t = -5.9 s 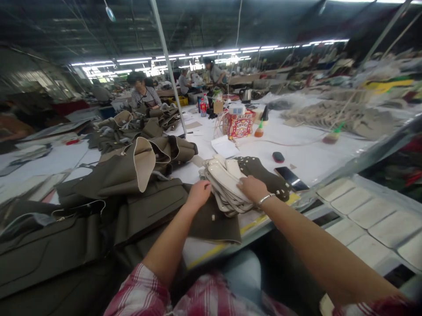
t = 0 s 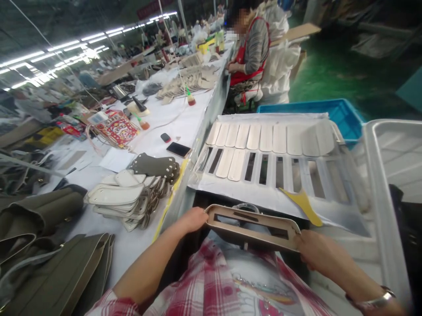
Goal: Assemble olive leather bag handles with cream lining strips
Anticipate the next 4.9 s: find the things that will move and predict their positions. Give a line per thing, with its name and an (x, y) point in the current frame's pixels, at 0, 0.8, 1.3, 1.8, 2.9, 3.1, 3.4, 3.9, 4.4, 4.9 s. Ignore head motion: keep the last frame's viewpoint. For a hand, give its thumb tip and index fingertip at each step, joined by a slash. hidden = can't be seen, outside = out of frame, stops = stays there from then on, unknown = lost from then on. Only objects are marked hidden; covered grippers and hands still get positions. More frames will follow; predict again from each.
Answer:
olive insert with cream oval base: (225, 162) (225, 162) (225, 162) (225, 162) (220, 153) (217, 151) (233, 131) (242, 168) (268, 203) (262, 198)
right hand: (305, 248)/(305, 257) (307, 248)/(306, 256) (289, 221)/(301, 235) (239, 185)/(241, 181) (247, 198)/(243, 181) (250, 181)/(253, 171) (256, 197)/(250, 180) (260, 181)/(257, 144) (281, 218)/(289, 184) (278, 216)/(287, 181)

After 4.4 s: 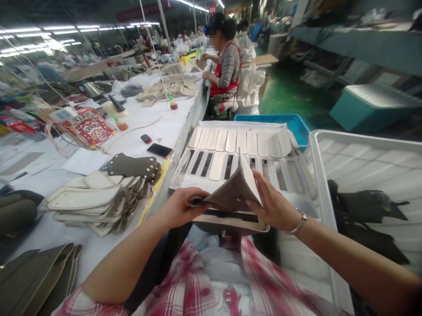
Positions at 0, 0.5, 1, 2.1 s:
olive leather bag body: (231, 224) (231, 224) (231, 224) (215, 228)
olive insert with cream oval base: (237, 184) (234, 184) (233, 192) (211, 213)
left hand: (208, 206)/(211, 201) (210, 200)/(211, 197) (207, 208)/(206, 199) (185, 208)/(188, 196)
right hand: (249, 200)/(253, 170) (248, 200)/(253, 170) (249, 205)/(247, 177) (227, 226)/(214, 207)

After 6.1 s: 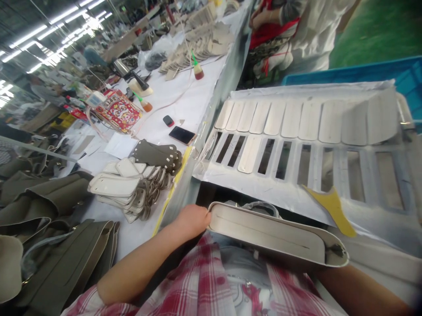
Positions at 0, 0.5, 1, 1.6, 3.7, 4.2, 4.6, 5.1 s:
olive leather bag body: (274, 246) (279, 247) (261, 244) (257, 241) (263, 247) (262, 250) (263, 251) (257, 241)
olive insert with cream oval base: (267, 233) (270, 234) (259, 232) (258, 232) (265, 235) (265, 238) (266, 238) (258, 234)
left hand: (209, 213)/(202, 220) (212, 213)/(206, 224) (213, 216)/(206, 225) (212, 214)/(206, 223) (210, 213)/(207, 221) (208, 208)/(207, 223) (215, 213)/(208, 220) (221, 219)/(211, 225)

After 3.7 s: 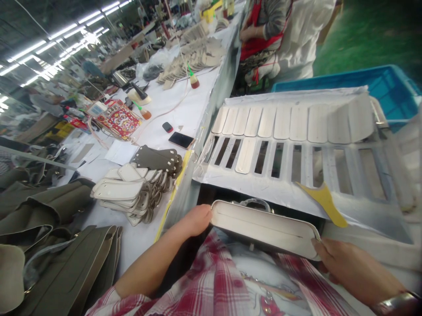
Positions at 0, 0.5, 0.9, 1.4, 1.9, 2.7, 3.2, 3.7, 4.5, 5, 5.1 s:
olive leather bag body: (262, 239) (262, 242) (263, 242) (257, 233) (253, 232) (253, 231) (262, 240) (261, 240) (260, 235) (261, 239) (261, 240)
olive insert with cream oval base: (264, 228) (264, 230) (265, 231) (257, 226) (253, 224) (253, 224) (266, 232) (262, 229) (260, 231) (262, 235) (262, 236)
left hand: (212, 210)/(210, 219) (210, 205)/(210, 220) (217, 210)/(211, 217) (223, 215)/(213, 221) (294, 271)/(304, 252) (297, 272)/(299, 253) (254, 233)/(260, 216) (218, 210)/(210, 210) (262, 223)/(277, 214) (277, 227)/(288, 228) (275, 229)/(288, 228)
right hand: (329, 256)/(318, 259) (330, 256)/(323, 261) (325, 254)/(317, 259) (313, 247)/(329, 266) (317, 244)/(323, 261) (318, 240)/(320, 252) (299, 236)/(322, 254) (305, 238)/(320, 258) (307, 229)/(300, 222) (306, 234)/(298, 234) (305, 237)/(298, 233)

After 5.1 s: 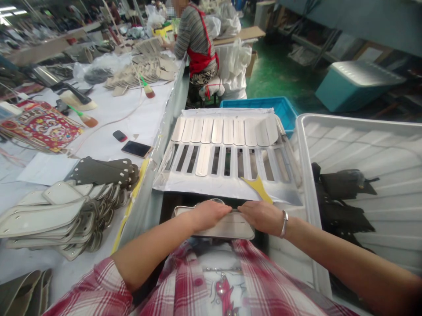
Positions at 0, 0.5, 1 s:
left hand: (223, 216)/(232, 213) (206, 212)/(218, 209) (193, 213)/(205, 205)
right hand: (241, 216)/(239, 215) (232, 210)/(228, 212) (204, 206)/(201, 209)

